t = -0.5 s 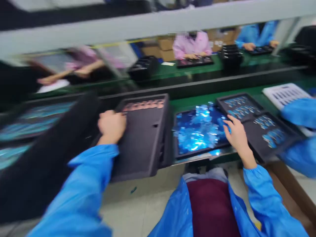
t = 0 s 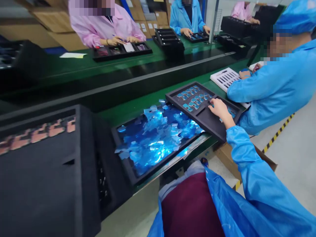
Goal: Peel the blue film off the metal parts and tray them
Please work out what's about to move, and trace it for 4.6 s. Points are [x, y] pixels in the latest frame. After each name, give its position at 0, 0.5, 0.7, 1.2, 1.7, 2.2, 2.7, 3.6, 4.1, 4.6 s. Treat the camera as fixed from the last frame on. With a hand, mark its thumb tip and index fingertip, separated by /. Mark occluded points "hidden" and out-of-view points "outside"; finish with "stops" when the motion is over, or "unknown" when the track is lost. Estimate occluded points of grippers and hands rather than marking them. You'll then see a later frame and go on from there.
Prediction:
copper-colored metal part: hidden [214, 106] [191, 137] [181, 147] [176, 150] [172, 149] [155, 158] hidden hidden hidden
right hand: [210, 108]/[210, 105] [214, 111]/[212, 107] [194, 137]/[187, 136] [174, 151]/[174, 146] [173, 151]/[168, 149] [175, 154]/[167, 158] [182, 142]/[182, 141] [179, 129]/[174, 130] [219, 116]/[220, 115] [220, 122]/[218, 122]

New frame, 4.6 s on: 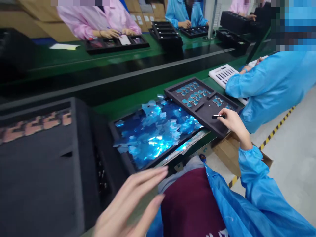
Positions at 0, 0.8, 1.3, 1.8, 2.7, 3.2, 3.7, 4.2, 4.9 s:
copper-colored metal part: [217, 116] [168, 146] [167, 150] [135, 155] outside outside outside outside outside
copper-colored metal part: hidden hidden hidden hidden hidden [228, 110] [216, 112] [129, 159] [131, 162]
left hand: [160, 196]/[167, 175] [173, 148]/[172, 146] [170, 148]/[170, 143] [148, 146]/[146, 145] [8, 156]/[6, 155] unknown
right hand: [218, 117]/[217, 117] [173, 141]/[173, 144] [174, 141]/[169, 143] [181, 144]/[176, 147] [167, 128]/[160, 127] [226, 115]/[226, 112] [220, 114]/[218, 113] [168, 144]/[170, 139] [169, 142]/[163, 142]

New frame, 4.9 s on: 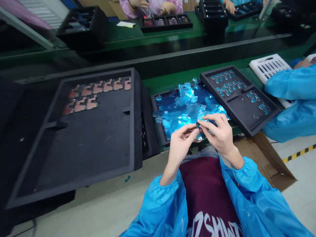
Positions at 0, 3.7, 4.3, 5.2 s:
copper-colored metal part: [199, 130] [106, 100] stops
copper-colored metal part: hidden [250, 104] [192, 135] [181, 147]
left hand: [201, 130]/[199, 126] [178, 161]/[185, 155] [192, 139]/[188, 138] [182, 150]/[182, 147]
right hand: [202, 125]/[196, 124] [251, 108]/[252, 103] [193, 136]/[196, 135] [186, 145]/[181, 144]

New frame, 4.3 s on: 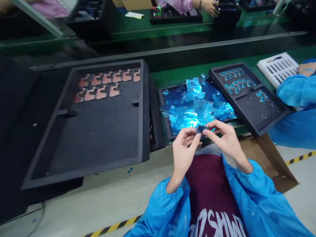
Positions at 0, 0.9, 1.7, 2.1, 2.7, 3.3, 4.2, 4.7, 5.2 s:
copper-colored metal part: [201, 130] [189, 142] [185, 144] [140, 160] [125, 90] [129, 89] stops
copper-colored metal part: hidden hidden hidden hidden hidden [275, 115] [306, 33] outside outside
blue film piece: hidden hidden [195, 155] [198, 107] hidden hidden hidden hidden hidden
left hand: [201, 134]/[197, 133] [190, 145]/[189, 142] [184, 144]/[183, 139] [129, 164]/[135, 156] [123, 89]/[123, 88] unknown
right hand: [203, 132]/[204, 131] [194, 141]/[189, 139] [205, 163]/[203, 166] [198, 109]/[198, 108] [220, 103]/[215, 100] [278, 112]/[274, 110] outside/[311, 28] unknown

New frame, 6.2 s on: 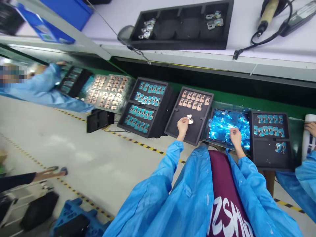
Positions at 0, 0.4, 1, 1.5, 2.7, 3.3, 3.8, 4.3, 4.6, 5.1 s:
copper-colored metal part: [190, 119] [201, 109] stops
copper-colored metal part: hidden hidden [275, 150] [280, 153] [250, 129] [220, 122] [172, 122] [174, 117] stops
left hand: [190, 120]/[189, 118] [201, 110]/[201, 109] unknown
right hand: [230, 128]/[228, 129] [230, 131]/[229, 128] [275, 153]/[278, 153] [281, 153]/[282, 154] [259, 129]/[256, 128] [240, 137]/[235, 136] [235, 131]/[236, 127] [233, 137]/[232, 132] [247, 139]/[245, 137] [278, 150]/[281, 150]

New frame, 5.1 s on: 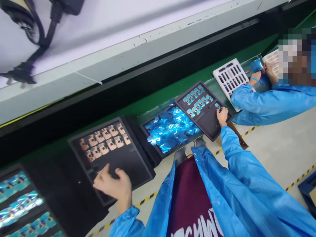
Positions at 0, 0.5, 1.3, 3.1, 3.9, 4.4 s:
copper-colored metal part: [218, 107] [215, 110] [180, 133] [101, 189] hidden hidden
left hand: [121, 169]/[109, 165] [141, 152]/[137, 145] [180, 136]/[178, 133] [104, 190]/[105, 186] [106, 181]/[100, 171] [111, 182]/[101, 173]
right hand: [218, 111]/[220, 109] [215, 112]/[218, 111] [180, 133]/[184, 130] [180, 123]/[181, 119] [180, 128]/[177, 125] [211, 114]/[211, 110]

